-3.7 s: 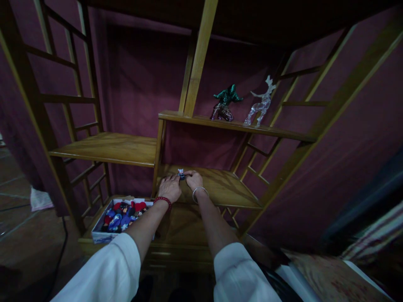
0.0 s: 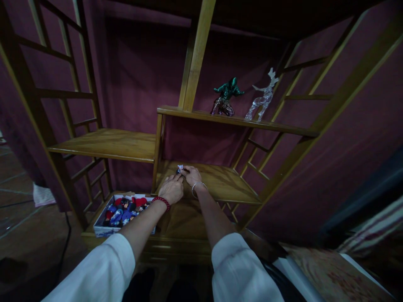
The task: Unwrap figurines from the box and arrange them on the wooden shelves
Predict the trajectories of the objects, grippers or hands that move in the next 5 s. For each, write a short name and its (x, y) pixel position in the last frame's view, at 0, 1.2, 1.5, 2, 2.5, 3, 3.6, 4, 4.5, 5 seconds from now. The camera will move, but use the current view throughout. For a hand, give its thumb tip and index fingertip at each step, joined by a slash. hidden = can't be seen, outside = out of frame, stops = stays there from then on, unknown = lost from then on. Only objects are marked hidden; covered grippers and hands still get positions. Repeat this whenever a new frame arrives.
right hand: (181, 171)/(181, 168) (189, 173)/(183, 171) (188, 173)/(183, 170) (186, 173)/(183, 170) (183, 173)/(182, 170) (183, 173)/(182, 170) (182, 172)/(182, 169) (182, 173)/(181, 169) (189, 174)/(188, 168) (191, 182)/(189, 179)

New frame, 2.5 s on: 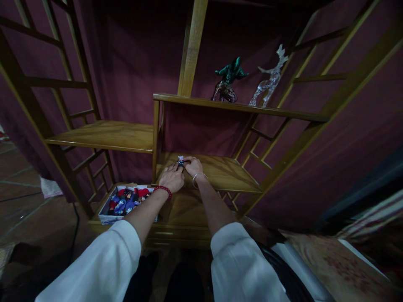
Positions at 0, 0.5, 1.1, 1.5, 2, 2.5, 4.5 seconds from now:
left hand: (183, 174)/(183, 169) (183, 175)/(183, 169) (183, 175)/(183, 169) (183, 174)/(183, 169) (182, 175)/(182, 170) (182, 181)/(181, 176) (135, 224)/(136, 224)
right hand: (184, 163)/(183, 161) (184, 164)/(183, 161) (183, 163)/(182, 160) (183, 163)/(182, 160) (190, 164)/(189, 158) (192, 172)/(190, 169) (130, 241)/(127, 231)

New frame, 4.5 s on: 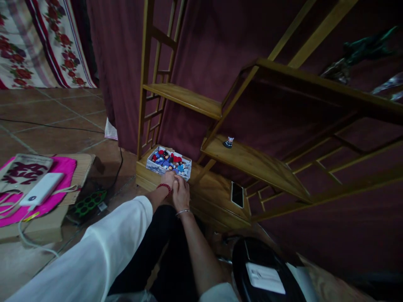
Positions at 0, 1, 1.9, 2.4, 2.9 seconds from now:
left hand: (177, 175)/(176, 176) (175, 167)/(173, 170) (188, 168)/(189, 169) (187, 165)/(190, 166) (183, 164)/(186, 166)
right hand: (177, 182)/(174, 176) (180, 172)/(177, 171) (178, 175)/(177, 172) (179, 175)/(178, 172) (187, 171)/(188, 164)

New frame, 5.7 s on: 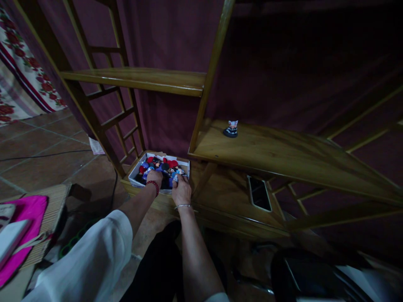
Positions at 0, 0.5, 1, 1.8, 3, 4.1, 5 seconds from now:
right hand: (176, 182)/(176, 175) (171, 184)/(172, 179) (172, 182)/(174, 177) (174, 181)/(175, 177) (178, 180)/(179, 173) (180, 180)/(181, 172) (184, 178)/(182, 170)

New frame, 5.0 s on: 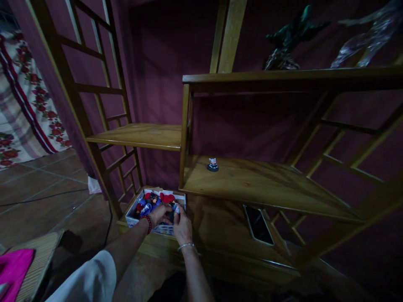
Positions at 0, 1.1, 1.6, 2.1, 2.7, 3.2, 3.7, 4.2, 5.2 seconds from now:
small white-headed figurine: (176, 209) (175, 211) (175, 210) (173, 208) (173, 217) (170, 268) outside outside outside
round black figurine base: hidden hidden hidden hidden hidden (156, 276) outside outside outside
right hand: (178, 213)/(176, 204) (174, 215)/(172, 207) (174, 214)/(174, 206) (172, 213)/(174, 205) (170, 220)/(172, 212) (164, 279)/(166, 256) outside outside outside

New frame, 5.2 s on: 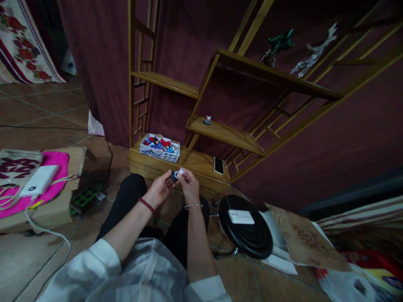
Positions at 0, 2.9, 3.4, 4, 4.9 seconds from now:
small white-headed figurine: (180, 173) (175, 184) (172, 184) (179, 171) (181, 168)
round black figurine base: (173, 176) (172, 189) (169, 189) (174, 177) (175, 170)
left hand: (171, 172)/(174, 174) (171, 184)/(172, 181) (171, 185)/(174, 182) (177, 171)/(178, 170) (172, 169)/(177, 166)

